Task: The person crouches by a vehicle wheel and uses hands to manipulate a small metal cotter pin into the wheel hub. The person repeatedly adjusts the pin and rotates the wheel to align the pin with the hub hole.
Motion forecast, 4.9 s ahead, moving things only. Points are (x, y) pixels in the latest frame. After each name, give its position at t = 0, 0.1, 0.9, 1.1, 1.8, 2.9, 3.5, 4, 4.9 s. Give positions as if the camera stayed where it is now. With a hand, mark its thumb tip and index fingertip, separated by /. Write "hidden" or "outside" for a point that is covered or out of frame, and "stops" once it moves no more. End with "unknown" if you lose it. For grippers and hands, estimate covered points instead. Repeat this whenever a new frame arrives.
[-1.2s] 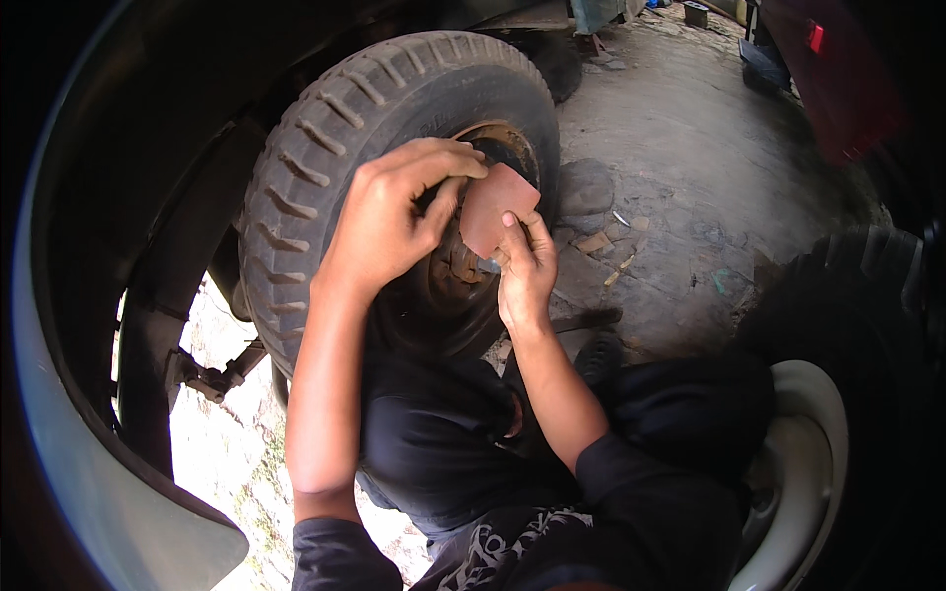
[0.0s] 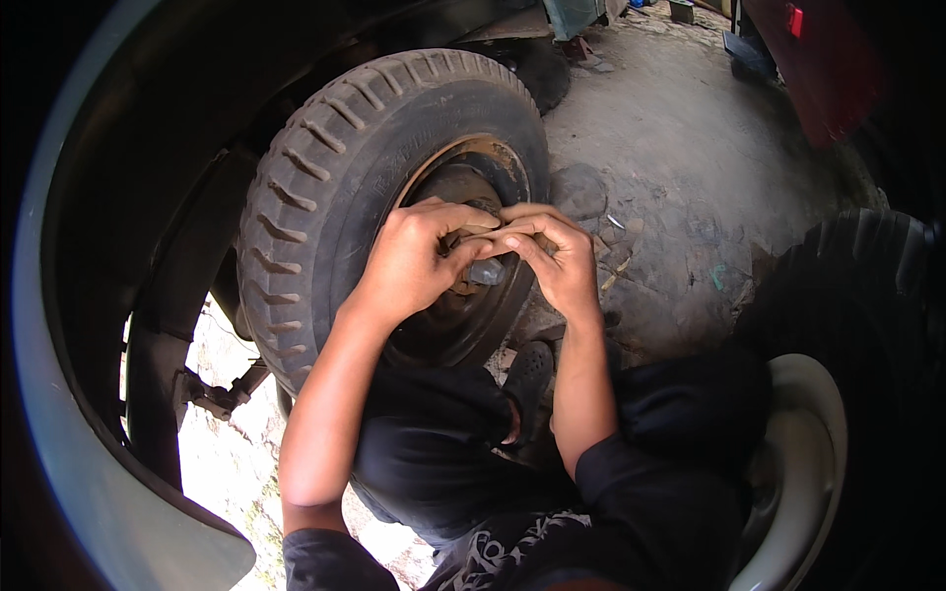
reddish-brown piece of sandpaper: (488, 236) (490, 242) (496, 232) (492, 224) (496, 237) (470, 284) (473, 283) (469, 279) (483, 287)
left hand: (476, 242)/(493, 222) (480, 244)/(500, 222) (485, 238)/(484, 224) (480, 234)/(479, 215) (478, 268)/(469, 233) (476, 267)/(474, 241) (484, 271)/(478, 254) (479, 280)/(478, 250) (481, 269)/(476, 252)
right hand: (506, 236)/(506, 226) (504, 238)/(503, 232) (504, 233)/(499, 200) (499, 235)/(501, 189) (522, 232)/(505, 211) (477, 286)/(476, 281) (478, 282)/(474, 281) (474, 285)/(474, 281) (495, 287)/(492, 287)

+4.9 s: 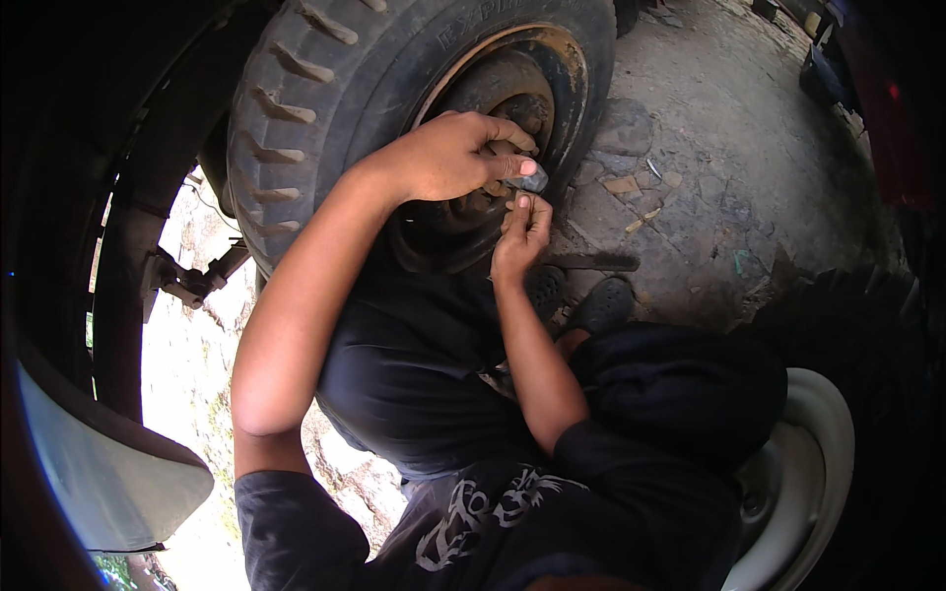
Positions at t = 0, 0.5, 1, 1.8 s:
left hand: (532, 170)/(525, 150) (533, 172)/(524, 153) (535, 175)/(528, 160) (543, 125)/(520, 172)
right hand: (525, 196)/(520, 195) (500, 188)/(497, 186) stops

